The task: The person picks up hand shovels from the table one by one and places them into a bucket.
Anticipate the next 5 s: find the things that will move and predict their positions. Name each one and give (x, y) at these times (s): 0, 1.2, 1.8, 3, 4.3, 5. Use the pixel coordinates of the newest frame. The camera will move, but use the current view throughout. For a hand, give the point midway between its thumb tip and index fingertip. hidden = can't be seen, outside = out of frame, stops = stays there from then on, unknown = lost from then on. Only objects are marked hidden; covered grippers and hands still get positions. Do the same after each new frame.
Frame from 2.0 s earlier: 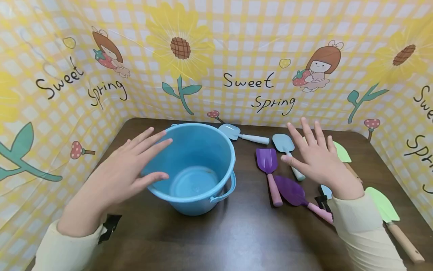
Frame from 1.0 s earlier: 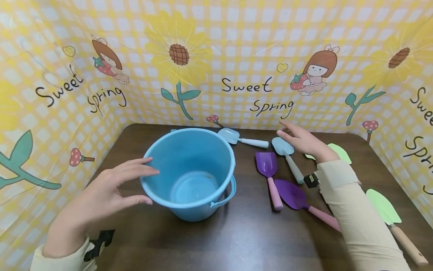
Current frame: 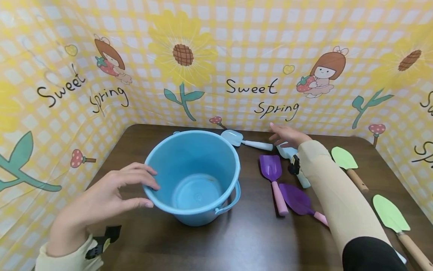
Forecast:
light blue shovel with pale handle: (246, 142) (246, 142) (245, 143) (249, 139) (239, 118) (222, 129)
right hand: (261, 128) (253, 144) (251, 147) (252, 142) (253, 122) (238, 126)

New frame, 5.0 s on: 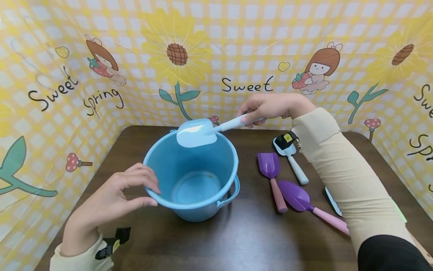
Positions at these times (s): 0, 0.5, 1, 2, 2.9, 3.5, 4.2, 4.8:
light blue shovel with pale handle: (219, 129) (202, 143) (190, 153) (189, 171) (192, 175) (200, 181) stops
right hand: (235, 124) (220, 133) (203, 139) (192, 157) (190, 162) (185, 155) (206, 129) (257, 135)

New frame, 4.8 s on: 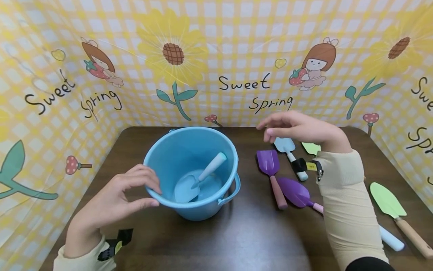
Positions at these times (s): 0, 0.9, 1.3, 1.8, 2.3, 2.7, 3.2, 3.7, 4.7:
right hand: (254, 132) (286, 151) (289, 153) (292, 156) (287, 162) (283, 168) (284, 169) (283, 165) (285, 157)

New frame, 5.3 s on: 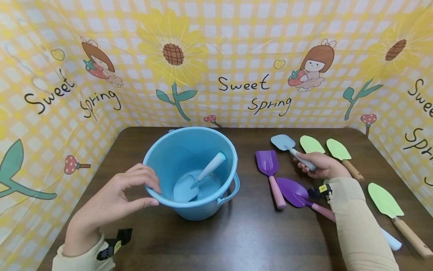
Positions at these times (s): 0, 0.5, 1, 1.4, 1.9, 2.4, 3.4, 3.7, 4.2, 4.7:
light blue shovel with pale handle: (292, 151) (294, 147) (297, 142) (295, 139) (290, 134) (280, 133) (248, 133) (239, 130) (224, 133) (208, 142)
right hand: (287, 156) (287, 152) (290, 150) (290, 148) (286, 145) (277, 144) (252, 143) (245, 139) (233, 140) (219, 146)

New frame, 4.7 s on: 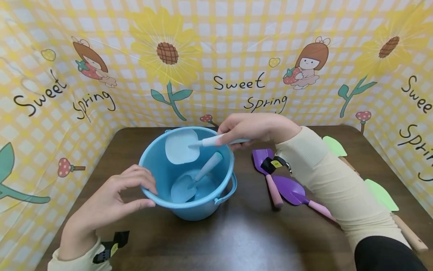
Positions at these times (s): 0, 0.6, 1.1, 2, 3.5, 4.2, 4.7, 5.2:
light blue shovel with pale handle: (204, 142) (189, 152) (186, 159) (187, 169) (189, 174) (194, 175) stops
right hand: (215, 146) (200, 149) (189, 152) (179, 164) (185, 149) (184, 153) (184, 144) (210, 126)

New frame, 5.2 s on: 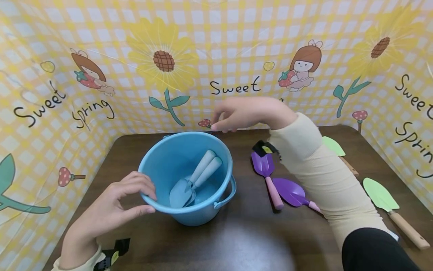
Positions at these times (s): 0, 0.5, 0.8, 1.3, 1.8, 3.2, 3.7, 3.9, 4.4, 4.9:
right hand: (206, 130) (260, 122) (288, 123) (311, 129) (317, 141) (314, 155) (308, 159) (304, 160) (301, 157) (300, 158)

